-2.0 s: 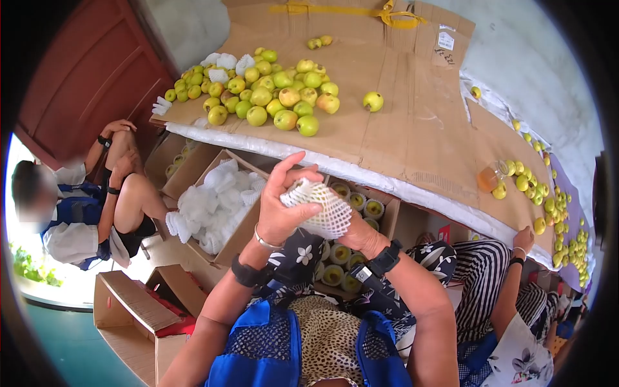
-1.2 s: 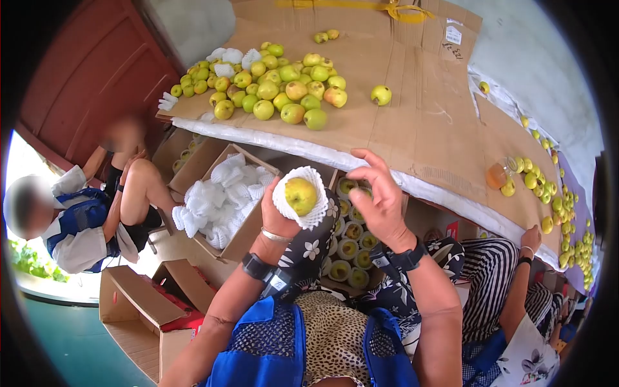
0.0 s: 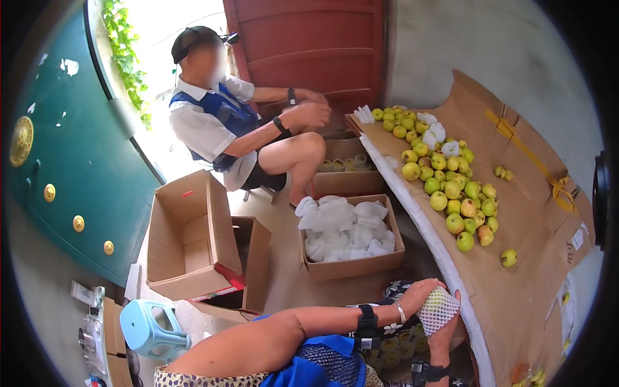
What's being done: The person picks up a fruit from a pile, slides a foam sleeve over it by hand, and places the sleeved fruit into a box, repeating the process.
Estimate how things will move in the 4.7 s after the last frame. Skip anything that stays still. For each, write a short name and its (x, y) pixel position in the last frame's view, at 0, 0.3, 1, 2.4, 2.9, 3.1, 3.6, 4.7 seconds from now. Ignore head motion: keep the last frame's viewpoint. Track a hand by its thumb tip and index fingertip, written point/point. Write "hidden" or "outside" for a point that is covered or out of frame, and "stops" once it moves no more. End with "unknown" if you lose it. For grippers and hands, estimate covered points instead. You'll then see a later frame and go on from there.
yellow-green apple: (436, 306) (431, 306) (436, 291) (440, 309) (438, 314) (440, 304) (440, 296) (449, 304)
white foam net sleeve: (438, 310) (433, 309) (439, 294) (438, 307) (437, 313) (436, 307) (436, 301) (445, 308)
left hand: (436, 281)/(443, 289) (438, 289)/(439, 289) (429, 263)/(442, 273) (439, 298)/(446, 298) (441, 305)/(453, 295) (441, 289)/(452, 292) (435, 281)/(440, 280) (438, 287)/(454, 292)
right hand: (422, 309)/(454, 289) (418, 309)/(428, 296) (450, 314)/(456, 302) (447, 309)/(458, 291) (456, 307)/(454, 296) (453, 307)/(456, 294) (439, 315)/(451, 304) (425, 320)/(471, 299)

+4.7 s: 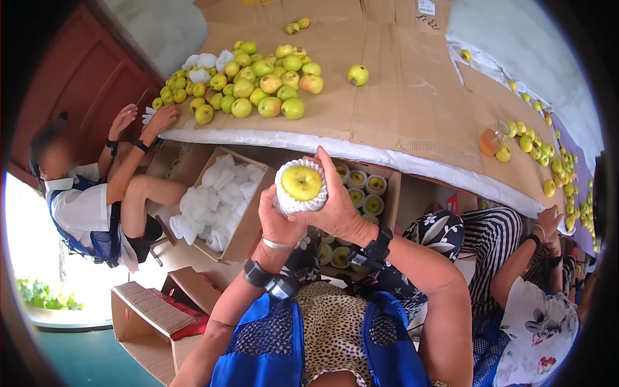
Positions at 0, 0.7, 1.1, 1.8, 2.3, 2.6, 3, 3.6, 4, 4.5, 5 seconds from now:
yellow-green apple: (301, 183) (301, 198) (275, 223) (326, 178) (342, 202) (331, 205) (328, 208) stops
white foam net sleeve: (301, 190) (302, 201) (276, 224) (325, 181) (343, 204) (331, 206) (328, 210) stops
left hand: (270, 183)/(295, 167) (302, 196)/(306, 184) (278, 224)/(279, 207) (280, 174)/(277, 160) (259, 185)/(254, 180) (255, 180)/(254, 176) (256, 178)/(256, 174) (267, 170)/(266, 166) (273, 159)/(268, 147) (274, 152)/(267, 141) (270, 157)/(266, 143)
right hand: (291, 221)/(321, 152) (303, 225)/(304, 164) (291, 231)/(292, 208) (334, 177)/(329, 174) (340, 201)/(348, 206) (329, 203)/(339, 205) (328, 208)/(332, 209) (331, 207)/(349, 205) (308, 258)/(308, 258) (314, 257)/(314, 256) (314, 251)/(311, 252)

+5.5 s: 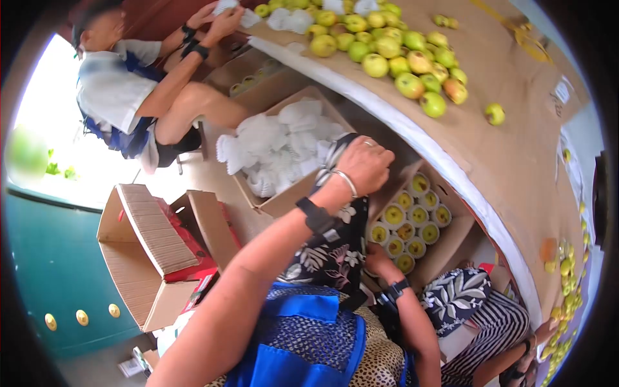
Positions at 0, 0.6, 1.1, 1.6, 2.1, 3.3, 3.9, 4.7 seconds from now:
white foam net sleeve: hidden hidden hidden (309, 142) (386, 232) (395, 239) (390, 214) (410, 224)
left hand: (385, 169)/(386, 162) (313, 131)/(315, 127) (303, 135)/(314, 129) (312, 149)/(306, 141) (387, 218)/(394, 223) (399, 244)/(410, 220) (388, 211)/(390, 200) (391, 220)/(400, 204)
right hand: (355, 256)/(352, 246) (357, 251)/(354, 249) (362, 253)/(360, 251) (368, 242)/(365, 239) (396, 231)/(391, 226) (408, 225)/(408, 219) (386, 228)/(386, 226) (421, 225)/(413, 219)

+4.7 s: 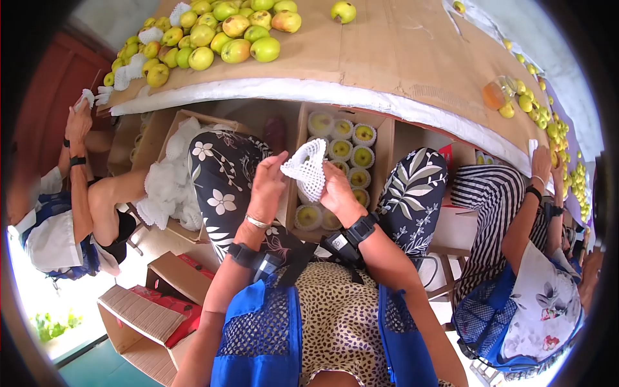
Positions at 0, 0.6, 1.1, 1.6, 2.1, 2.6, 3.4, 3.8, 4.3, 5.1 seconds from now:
white foam net sleeve: (307, 167) (292, 181) (277, 179) (253, 167) (253, 159) (268, 153) (288, 161) (257, 159) (304, 179) (303, 180)
red-blushed yellow apple: (286, 21) (286, 21) (286, 21) (286, 21) (286, 21) (286, 23) (340, 61) (402, 130) (332, 173) (317, 185)
left hand: (279, 177)/(281, 157) (297, 184)/(290, 173) (299, 201)/(299, 174) (282, 185)/(278, 166) (283, 178)/(284, 177) (273, 170)/(275, 166) (287, 176)/(288, 163) (271, 178)/(264, 167) (285, 186)/(285, 177) (310, 195)/(307, 176)
right hand: (321, 160)/(311, 159) (287, 181)/(292, 156) (262, 172)/(265, 155) (221, 159)/(222, 153) (216, 141)/(216, 141) (284, 19)/(303, 23) (357, 55)/(335, 54) (417, 140)/(398, 126) (349, 173)/(327, 168) (316, 194)/(320, 173)

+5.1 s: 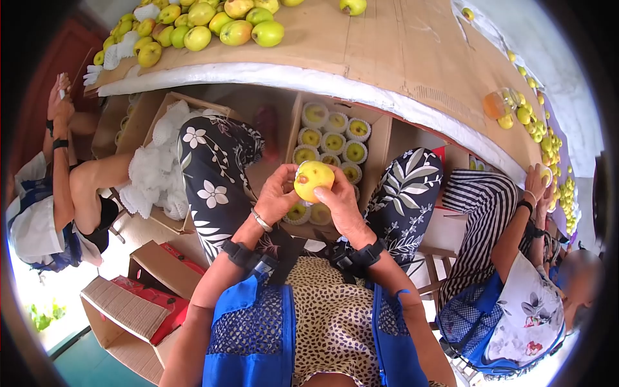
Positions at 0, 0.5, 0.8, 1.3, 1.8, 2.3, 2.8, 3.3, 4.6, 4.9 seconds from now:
white foam net sleeve: (299, 174) (292, 180) (296, 166) (314, 172) (315, 171) (316, 170) (309, 177) (302, 170) (320, 165) (317, 182)
red-blushed yellow apple: (314, 181) (308, 183) (305, 184) (319, 173) (322, 173) (318, 171) (309, 176) (302, 176) (318, 167) (313, 176)
left hand: (306, 191)/(304, 170) (296, 183)/(296, 172) (289, 168)/(291, 163) (299, 175)/(295, 169) (300, 175)/(298, 172) (313, 185)/(304, 163) (301, 179)/(299, 156) (296, 178)/(295, 158) (321, 190)/(319, 178) (294, 170)/(277, 141)
right hand: (314, 190)/(318, 168) (308, 194)/(312, 169) (301, 204)/(317, 163) (310, 191)/(334, 155) (312, 191)/(341, 153) (315, 186)/(334, 153) (331, 169)/(328, 170) (318, 182)/(315, 180) (315, 178)/(331, 160) (313, 187)/(319, 164)

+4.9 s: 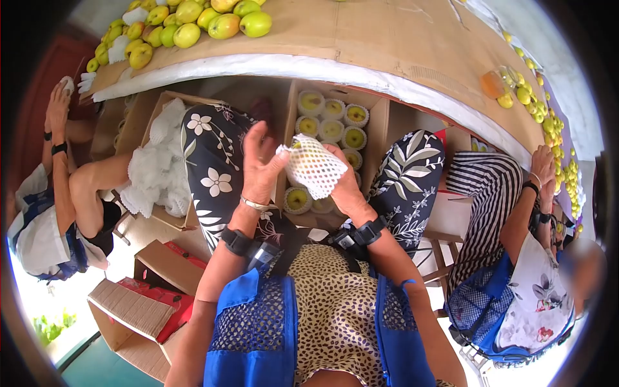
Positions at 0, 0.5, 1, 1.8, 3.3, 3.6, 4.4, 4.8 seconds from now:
white foam net sleeve: (314, 166) (310, 178) (284, 168) (291, 166) (302, 179) (288, 173) (281, 168) (277, 163)
red-blushed yellow apple: (310, 161) (299, 169) (285, 164) (289, 163) (303, 178) (287, 166) (284, 163) (279, 156)
left hand: (290, 156)/(271, 128) (306, 178)/(295, 138) (257, 144)/(287, 140) (256, 144)/(282, 142) (289, 158)/(305, 149) (266, 152)/(288, 146) (267, 151)/(285, 149) (256, 150)/(275, 139)
right hand: (311, 173)/(317, 149) (306, 183)/(304, 156) (329, 167)/(339, 134) (325, 171)/(329, 155) (322, 163)/(316, 154) (323, 169)/(319, 162) (302, 176)/(298, 172) (296, 183)/(294, 177)

